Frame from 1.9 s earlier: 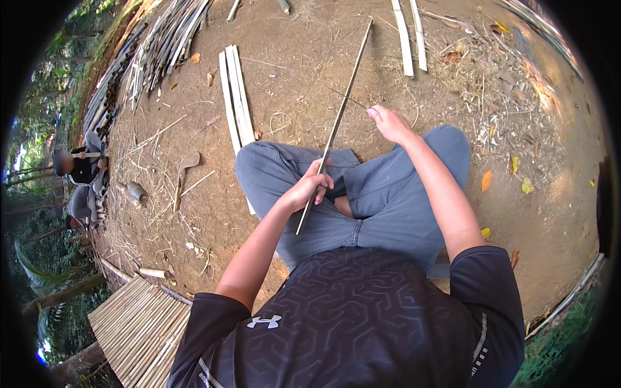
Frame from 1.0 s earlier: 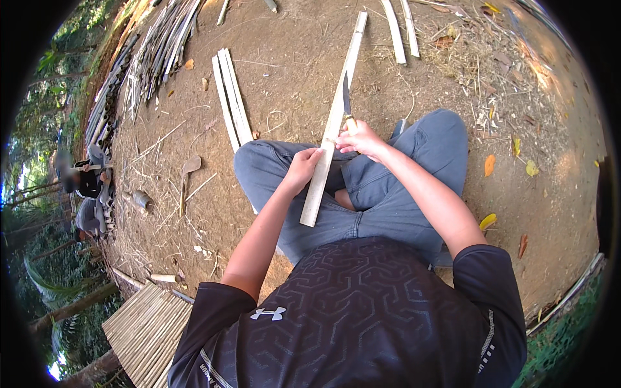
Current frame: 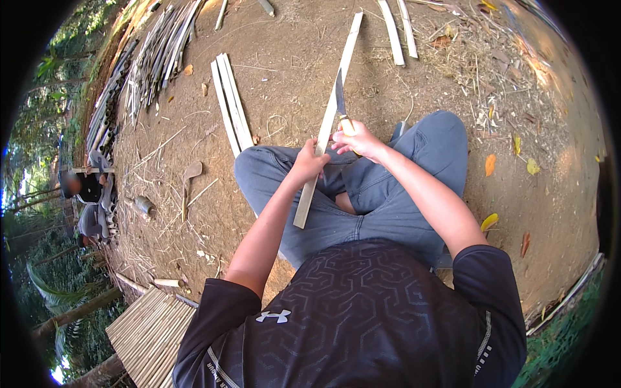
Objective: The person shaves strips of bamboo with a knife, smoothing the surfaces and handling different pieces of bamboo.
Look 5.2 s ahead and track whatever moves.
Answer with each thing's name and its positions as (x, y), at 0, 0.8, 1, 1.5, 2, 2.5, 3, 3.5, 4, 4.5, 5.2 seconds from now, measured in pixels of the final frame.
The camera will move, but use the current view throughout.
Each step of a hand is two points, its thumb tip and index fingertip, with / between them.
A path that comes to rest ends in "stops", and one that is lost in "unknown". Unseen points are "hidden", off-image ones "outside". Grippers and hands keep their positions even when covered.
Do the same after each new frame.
long flat bamboo strip: (327, 124) (318, 142) (316, 142) (315, 137) (315, 135) (313, 131) (314, 133) (313, 136) stops
knife with a yellow handle: (343, 111) (331, 128) (336, 120) (326, 119) (327, 118) (330, 105) (322, 125) (317, 151) (315, 160) (310, 161) (319, 134)
left hand: (330, 157)/(317, 141) (318, 171)/(317, 172) (315, 171)/(315, 169) (313, 174)/(312, 171) (312, 179)/(311, 174) (309, 177)/(307, 172) (310, 179)/(308, 174) (312, 174)/(311, 171) (312, 175)/(312, 174) stops
right hand: (334, 133)/(336, 132) (336, 137)/(350, 138) (340, 124)/(354, 129) (332, 124)/(345, 128) (335, 119)/(347, 122) (339, 107)/(350, 112) (330, 128)/(345, 129) (324, 156)/(338, 158) (322, 162)/(337, 165) (318, 167)/(333, 167) (324, 147)/(339, 149)

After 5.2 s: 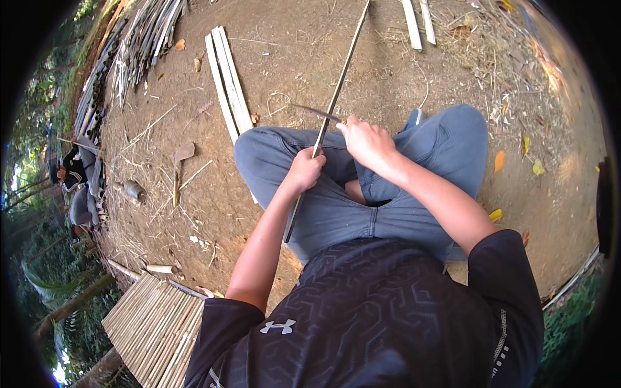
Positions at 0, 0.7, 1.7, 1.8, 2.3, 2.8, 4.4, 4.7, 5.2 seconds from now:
knife with a yellow handle: (333, 117) (342, 105) (325, 133) (334, 109) (346, 86) (357, 67) (344, 62) (373, 45) (376, 67)
right hand: (338, 132)/(353, 134) (346, 112)/(360, 118) (335, 128)/(350, 130) (340, 116)/(356, 119) (349, 95)/(362, 100) (356, 81)/(369, 88) (352, 66)/(362, 72) (377, 47)/(385, 56) (380, 70)/(389, 86)

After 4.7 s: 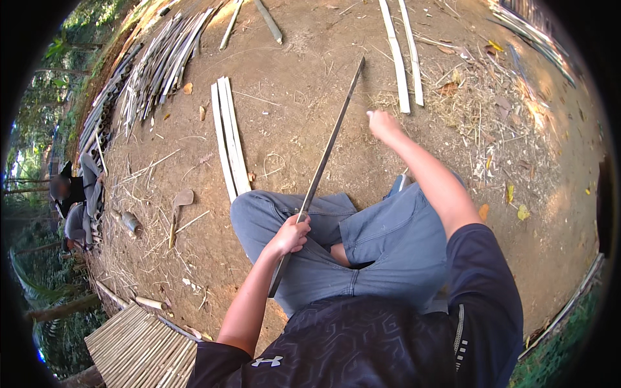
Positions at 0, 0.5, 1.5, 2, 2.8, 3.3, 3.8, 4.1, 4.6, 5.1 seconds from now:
long flat bamboo strip: (316, 178) (320, 193) (324, 199) (323, 199) (325, 197) (325, 195) stops
knife with a yellow handle: (367, 109) (366, 135) (336, 210) (330, 214) (331, 215) (337, 195) (345, 184) (336, 184) (334, 179) (344, 157)
left hand: (311, 226)/(307, 223) (321, 224)/(316, 222) (327, 228)/(320, 223) (325, 228)/(319, 227) (325, 229)/(318, 225) (324, 230)/(318, 229) (322, 230)/(318, 230) stops
right hand: (370, 111)/(377, 120) (369, 139)/(378, 153) (342, 216)/(356, 216) (339, 218)/(353, 218) (334, 224)/(349, 225) (338, 212)/(354, 212) (346, 199)/(361, 202) (344, 193)/(357, 194) (345, 179)/(357, 181) (353, 157)/(365, 162)

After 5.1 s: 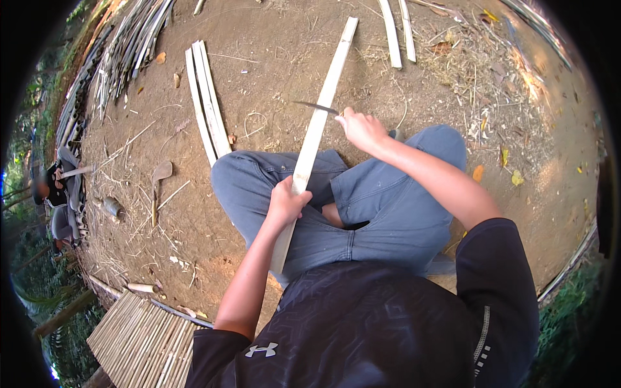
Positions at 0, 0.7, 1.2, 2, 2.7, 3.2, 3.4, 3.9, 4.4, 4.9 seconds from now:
long flat bamboo strip: (310, 147) (305, 146) (301, 142) (310, 147) (307, 145) (310, 142) (309, 142) (311, 136) stops
knife with a yellow handle: (331, 111) (347, 84) (323, 94) (329, 129) (340, 105) (349, 81) (342, 89) (344, 78) (349, 63) (391, 62)
right hand: (342, 110)/(354, 116) (350, 87)/(359, 94) (330, 100)/(341, 104) (339, 136)/(351, 139) (345, 113)/(357, 121) (348, 93)/(362, 99) (347, 93)/(359, 99) (353, 79)/(364, 87) (358, 66)/(367, 72) (393, 59)/(392, 71)

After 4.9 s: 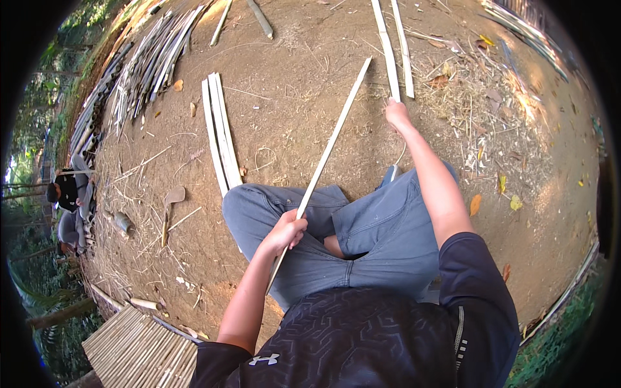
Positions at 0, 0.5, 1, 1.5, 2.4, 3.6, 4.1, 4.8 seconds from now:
long flat bamboo strip: (316, 176) (314, 181) (316, 168) (313, 170) (329, 194) (319, 194) stops
knife with a yellow handle: (387, 100) (375, 114) (368, 89) (373, 82) (288, 163) (391, 157) (364, 165) (332, 200)
left hand: (306, 224)/(303, 224) (311, 221)/(307, 222) (302, 226)/(299, 224) (303, 228)/(298, 226) (329, 232)/(317, 211) (325, 214)/(322, 211) (326, 216)/(328, 213) (324, 211)/(327, 216)
right hand: (389, 97)/(389, 109) (375, 115)/(383, 120) (374, 93)/(380, 97) (374, 81)/(380, 90) (291, 192)/(294, 177) (380, 185)/(391, 180) (361, 168)/(376, 173) (342, 201)/(356, 200)

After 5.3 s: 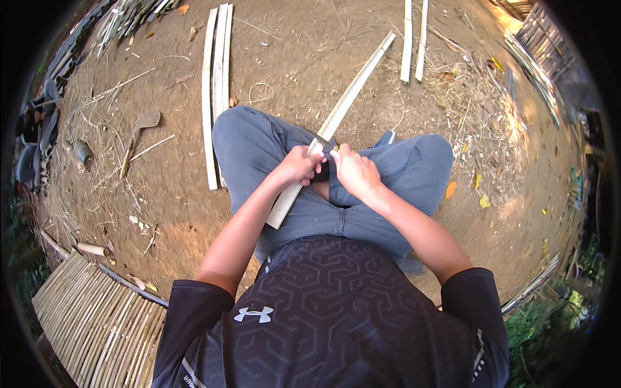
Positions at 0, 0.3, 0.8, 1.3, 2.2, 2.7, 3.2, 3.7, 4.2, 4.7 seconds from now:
long flat bamboo strip: (326, 133) (325, 132) (327, 129) (326, 127) (328, 125) (335, 121) (333, 117) stops
knife with a yellow handle: (329, 145) (332, 138) (341, 121) (345, 112) (360, 96) (375, 85) (372, 78) (371, 77) (372, 74) (358, 79)
right hand: (339, 147)/(349, 152) (340, 145)/(350, 149) (340, 134)/(352, 136) (348, 127)/(358, 127) (359, 108)/(370, 112) (374, 94)/(382, 96) (374, 88)/(383, 93) (374, 84)/(383, 88) (376, 82)/(384, 84) (370, 77)/(380, 79)

